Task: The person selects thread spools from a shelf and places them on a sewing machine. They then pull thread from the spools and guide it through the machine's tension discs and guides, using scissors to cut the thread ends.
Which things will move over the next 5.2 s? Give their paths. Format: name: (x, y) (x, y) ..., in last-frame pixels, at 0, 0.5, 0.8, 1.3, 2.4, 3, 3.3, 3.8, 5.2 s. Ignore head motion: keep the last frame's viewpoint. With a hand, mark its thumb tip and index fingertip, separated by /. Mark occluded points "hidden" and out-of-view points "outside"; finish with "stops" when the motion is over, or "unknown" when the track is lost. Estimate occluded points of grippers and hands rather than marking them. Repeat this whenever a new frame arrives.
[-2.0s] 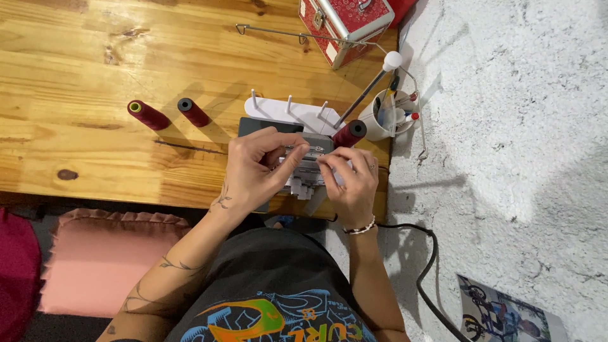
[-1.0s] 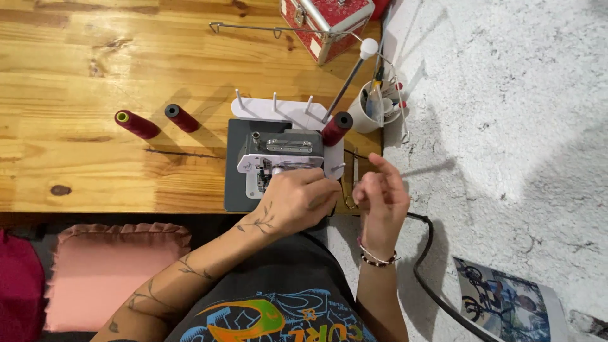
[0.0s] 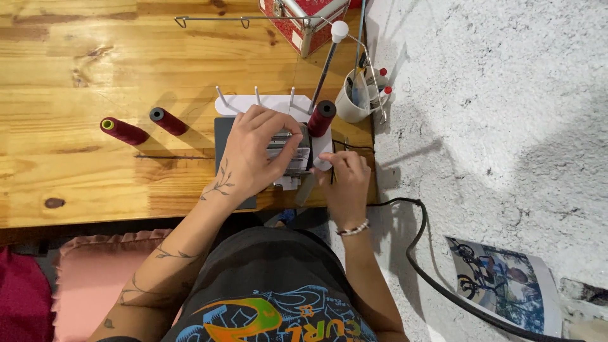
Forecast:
thin dark red thread: (312, 146) (316, 146) (325, 158) (360, 175) (327, 191) (342, 178) (345, 169) (361, 155) (337, 143)
left hand: (294, 136)/(299, 135) (287, 136)/(290, 136) (307, 153)/(306, 150) (335, 173)/(332, 170) (326, 215)/(323, 215) (343, 175)/(349, 168) (335, 167)/(336, 165) (343, 141)/(340, 153) (269, 86)/(269, 103)
right hand: (313, 167)/(321, 157) (339, 159)/(338, 164) (374, 168)/(366, 169) (430, 186)/(422, 184) (333, 171)/(305, 164) (340, 181)/(331, 171) (350, 184)/(346, 175) (387, 176)/(381, 171) (379, 181)/(378, 174)

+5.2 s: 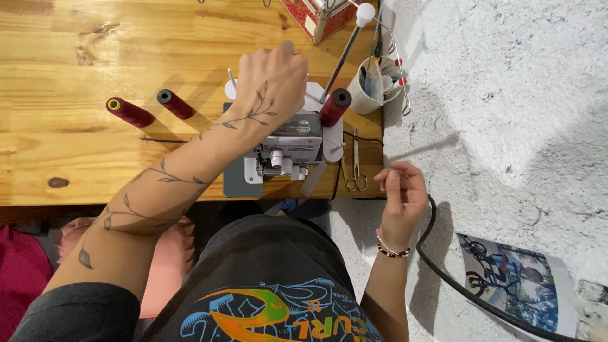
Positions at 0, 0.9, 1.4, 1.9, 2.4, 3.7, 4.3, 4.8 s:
thin dark red thread: (350, 132) (373, 130) (374, 149) (356, 149) (347, 136) (396, 169) (366, 160) (350, 140)
left hand: (282, 70)/(281, 88) (356, 78)/(343, 95) (360, 120)/(356, 131) (359, 169)/(376, 145) (295, 146)/(311, 120) (362, 166)/(413, 163) (356, 157)/(353, 154) (351, 134)/(340, 146)
right hand: (391, 173)/(390, 166) (393, 176)/(390, 173) (392, 176)/(387, 173) (348, 157)/(341, 168) (404, 151)/(385, 167) (403, 173)/(391, 187) (392, 158)/(371, 176) (348, 166)/(391, 128)

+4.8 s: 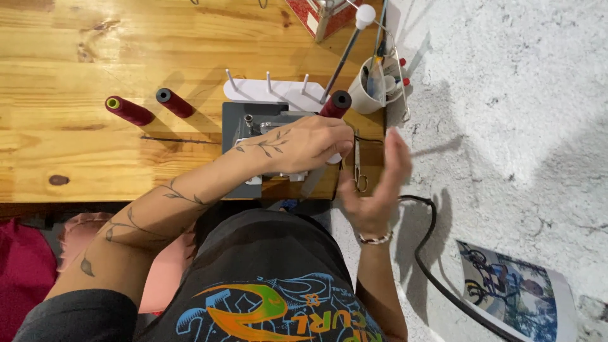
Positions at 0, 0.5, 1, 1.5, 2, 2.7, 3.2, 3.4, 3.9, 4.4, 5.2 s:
thin dark red thread: (350, 144) (342, 147) (362, 141) (344, 151) (341, 151) (341, 141) (335, 145) (333, 148) (332, 144) (340, 144) (353, 144)
left hand: (350, 139)/(339, 150) (346, 135)/(346, 134) (344, 141)/(331, 151) (343, 138)/(333, 155) (343, 151)/(332, 162) (343, 144)/(337, 146) (337, 142)/(332, 140) (337, 143)/(333, 141) (335, 139)/(328, 141) (335, 136)/(328, 137) (332, 132)/(322, 130)
right hand: (346, 171)/(391, 133) (334, 155)/(328, 146) (381, 148)/(377, 147) (342, 158)/(346, 155) (345, 149)/(343, 152) (349, 137)/(335, 145) (335, 145)/(338, 158) (325, 147)/(335, 152) (328, 140)/(335, 146) (373, 166)/(368, 174) (380, 159)/(377, 163)

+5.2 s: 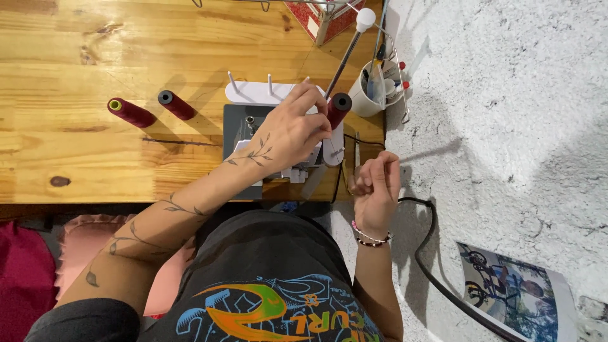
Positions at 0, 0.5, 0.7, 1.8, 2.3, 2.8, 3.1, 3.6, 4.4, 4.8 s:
small metal scissors: (357, 163) (357, 163) (357, 163) (357, 163) (357, 163) (357, 163) (360, 166) (361, 196) (324, 185) (362, 189)
thin dark red thread: (354, 145) (328, 152) (327, 153) (348, 144) (343, 146) (333, 143) (335, 140) (334, 141) stops
left hand: (334, 134)/(324, 131) (336, 133)/(328, 132) (338, 131)/(330, 134) (337, 144)/(340, 136) (334, 142)/(331, 139) stops
right hand: (382, 161)/(379, 164) (333, 163)/(322, 172) (334, 164)/(322, 171) (371, 145)/(355, 152) (362, 155)/(353, 156) (363, 157)/(365, 158) (354, 183)/(362, 182) (328, 205)/(331, 215) (294, 201)/(304, 212) (350, 203)/(353, 211)

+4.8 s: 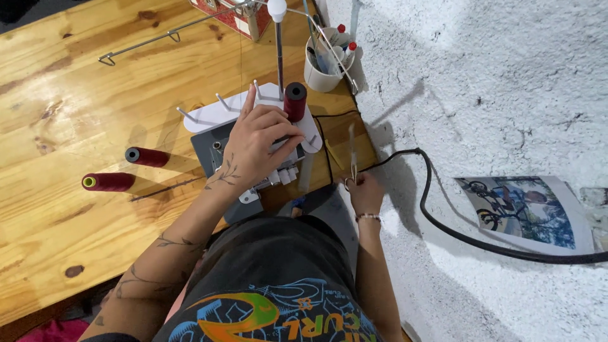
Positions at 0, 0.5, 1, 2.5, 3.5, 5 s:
thin dark red thread: (304, 138) (306, 137) hidden (348, 117) (352, 100) (351, 103)
left hand: (303, 136)/(302, 133) (306, 136)/(303, 133) (309, 141)/(308, 129) (319, 121)/(324, 132) (327, 88)/(322, 89) (323, 98)/(312, 96)
right hand: (349, 180)/(354, 186) (313, 159)/(325, 143) (380, 205)/(381, 202) (356, 116)/(352, 117) (368, 95)/(365, 96) (367, 107)/(362, 111)

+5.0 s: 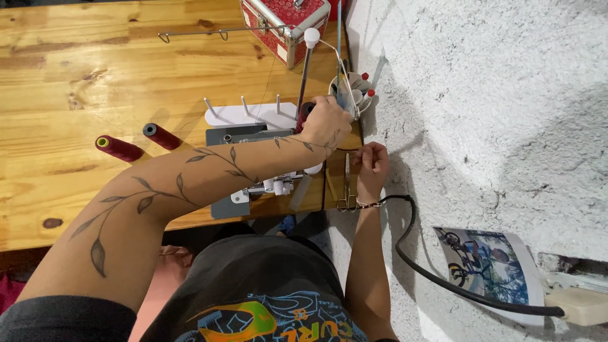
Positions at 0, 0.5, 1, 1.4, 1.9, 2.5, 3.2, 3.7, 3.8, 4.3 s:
thin dark red thread: (355, 139) (350, 138) (336, 144) (333, 149) hidden hidden hidden hidden hidden (316, 159)
left hand: (332, 127)/(323, 124) (336, 123)/(330, 110) (330, 119)/(316, 110) (334, 117)/(321, 105) (332, 120)/(319, 112) (326, 119)/(317, 102) (323, 132)/(308, 135) (306, 133)/(299, 130) (305, 129)/(296, 123) (338, 195)/(331, 187)
right hand: (368, 146)/(364, 148) (359, 145)/(356, 144) (342, 149)/(340, 143) (339, 148)/(336, 148) (334, 141)/(332, 136) (330, 140)/(330, 134) (329, 140)/(332, 134) (324, 136)/(327, 137) (325, 135)/(331, 129) (304, 123)/(325, 104)

